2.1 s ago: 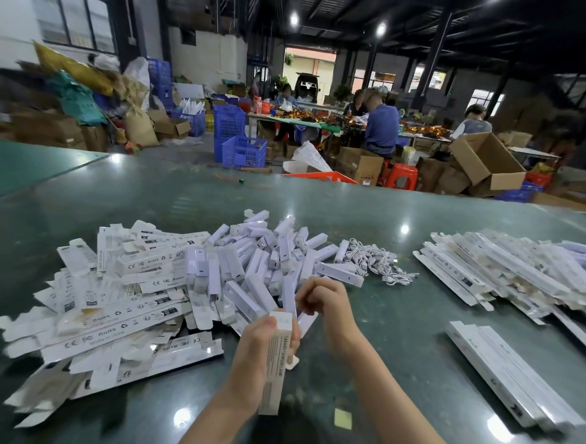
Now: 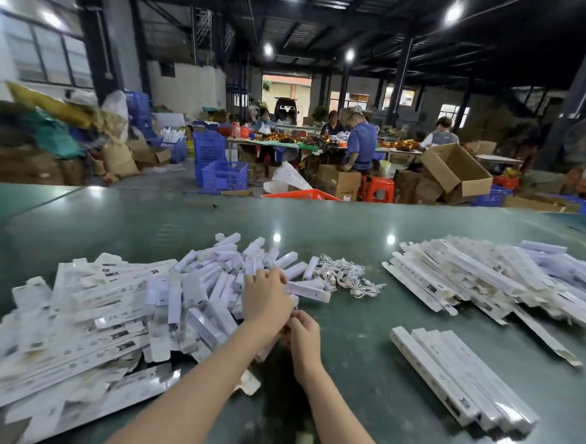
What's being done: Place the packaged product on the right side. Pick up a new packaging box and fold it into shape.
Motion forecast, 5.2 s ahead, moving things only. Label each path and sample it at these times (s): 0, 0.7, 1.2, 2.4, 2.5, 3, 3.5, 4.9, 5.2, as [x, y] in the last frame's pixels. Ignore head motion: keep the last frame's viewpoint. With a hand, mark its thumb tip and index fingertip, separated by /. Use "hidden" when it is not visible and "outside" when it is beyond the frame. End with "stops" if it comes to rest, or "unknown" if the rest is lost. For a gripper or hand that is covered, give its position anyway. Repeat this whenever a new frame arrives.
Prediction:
long white printed packaging box: hidden hidden hidden [234, 325] [248, 320] [251, 335] [243, 326] [193, 373] [197, 382]
white bar-shaped lamp: hidden [220, 315] [148, 377] [170, 310] [180, 312] [174, 348] [174, 348] hidden hidden
left hand: [281, 290]/[283, 277] [224, 326]/[233, 321] [157, 395]/[160, 355] [207, 301]/[210, 304] [205, 313]/[203, 313] [256, 356]/[262, 338] [246, 330]/[220, 276] [226, 341]/[199, 314] [223, 348]/[202, 332]
right hand: [288, 328]/[280, 321] [303, 307]/[295, 298] [283, 313]/[275, 302] [239, 287]/[237, 292] [256, 280]/[251, 283] [260, 279]/[253, 283] [233, 281]/[248, 268] [192, 330]/[199, 307] [205, 325]/[200, 309]

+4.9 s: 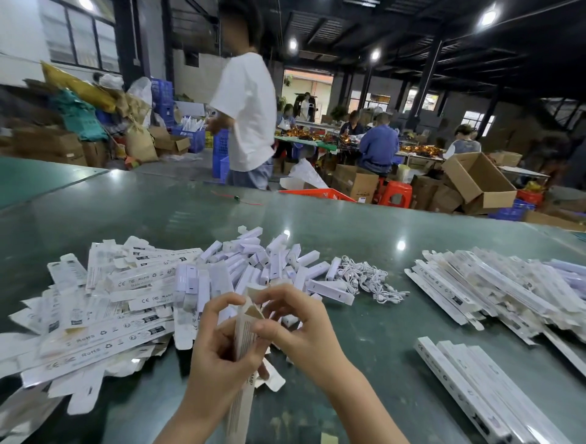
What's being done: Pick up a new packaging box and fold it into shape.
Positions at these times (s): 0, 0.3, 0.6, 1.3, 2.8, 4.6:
long white printed packaging box: [244, 366] [245, 375] [243, 379] [247, 382] [240, 385] [236, 338]
left hand: [271, 337]/[249, 308] [263, 343]/[250, 326] [263, 337]/[249, 328] [266, 347]/[250, 332] [255, 337]/[245, 323] [251, 310]/[246, 301]
right hand: [244, 324]/[251, 301] [257, 320]/[251, 303] [256, 306]/[271, 296] [260, 318]/[234, 306] [263, 328]/[221, 310] [240, 355]/[242, 339]

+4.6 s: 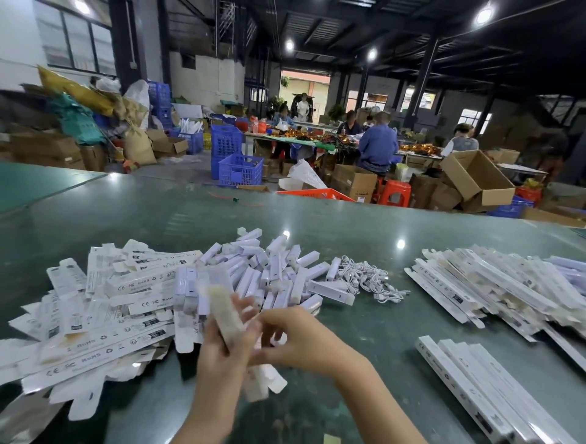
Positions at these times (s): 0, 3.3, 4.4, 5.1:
long white printed packaging box: [236, 341] hidden hidden [218, 361]

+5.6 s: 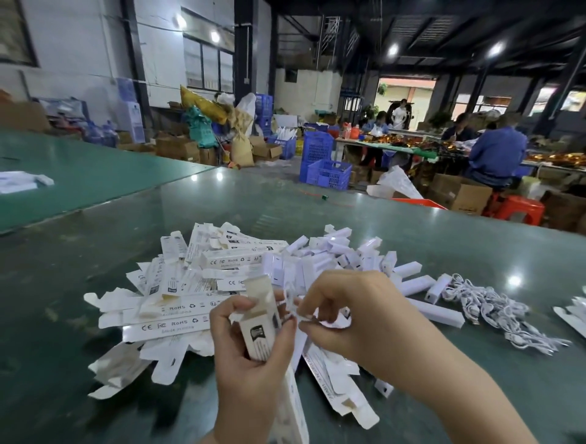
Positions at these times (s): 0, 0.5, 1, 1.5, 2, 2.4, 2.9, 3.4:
long white printed packaging box: [273, 362] [270, 355] [271, 359] [297, 381] [297, 380] stops
coiled white cable: [295, 306] [301, 307] [312, 297] hidden hidden hidden hidden hidden
left hand: [289, 324]/[259, 308] [299, 323]/[263, 287] [317, 326]/[271, 293] [309, 354]/[297, 319] [305, 345]/[294, 328] [308, 349]/[276, 332] [317, 352]/[297, 330] [315, 352]/[307, 328]
right hand: [297, 324]/[295, 323] [297, 319]/[281, 255] [310, 308]/[310, 288] [312, 312]/[264, 307] [321, 350]/[287, 353] [353, 319]/[272, 306] [361, 315]/[294, 323] [360, 295]/[326, 315]

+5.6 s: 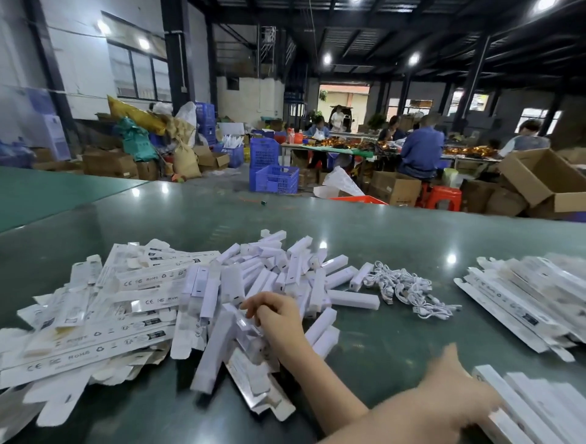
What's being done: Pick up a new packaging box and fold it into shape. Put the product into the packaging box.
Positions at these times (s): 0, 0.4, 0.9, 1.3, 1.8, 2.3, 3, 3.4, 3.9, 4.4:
long white printed packaging box: hidden hidden [85, 351] [105, 261] [195, 345] [202, 359] [230, 334] [206, 345] [192, 329] [146, 323]

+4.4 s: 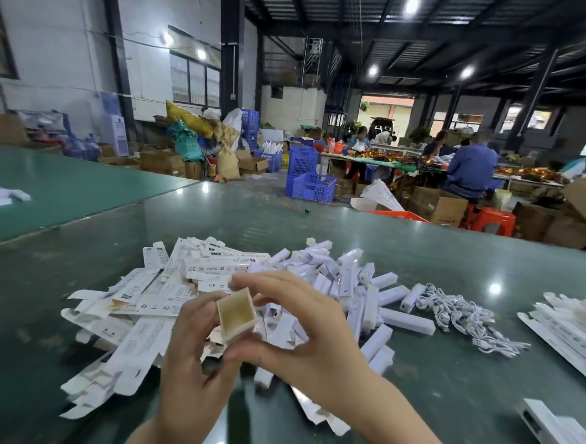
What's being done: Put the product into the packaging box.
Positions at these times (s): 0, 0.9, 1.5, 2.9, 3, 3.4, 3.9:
long white printed packaging box: [236, 319] [231, 340] [252, 340] stops
left hand: [242, 334]/[215, 294] [247, 334]/[230, 310] [267, 341]/[263, 312] [259, 339]/[246, 334] [261, 341]/[244, 334] [251, 342]/[246, 337] [249, 345]/[246, 333]
right hand: [226, 335]/[231, 271] [231, 334]/[232, 314] [252, 332]/[257, 316] [245, 329]/[239, 325] [243, 331]/[238, 326] [242, 332]/[244, 332] [235, 331]/[234, 306]

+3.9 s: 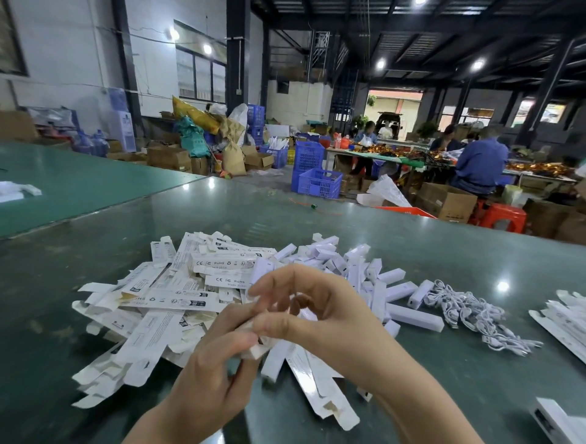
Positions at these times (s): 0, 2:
long white printed packaging box: [257, 338] [300, 319]
left hand: [256, 339]/[254, 328] [332, 377]/[282, 303]
right hand: [244, 326]/[243, 301] [284, 334]/[274, 312]

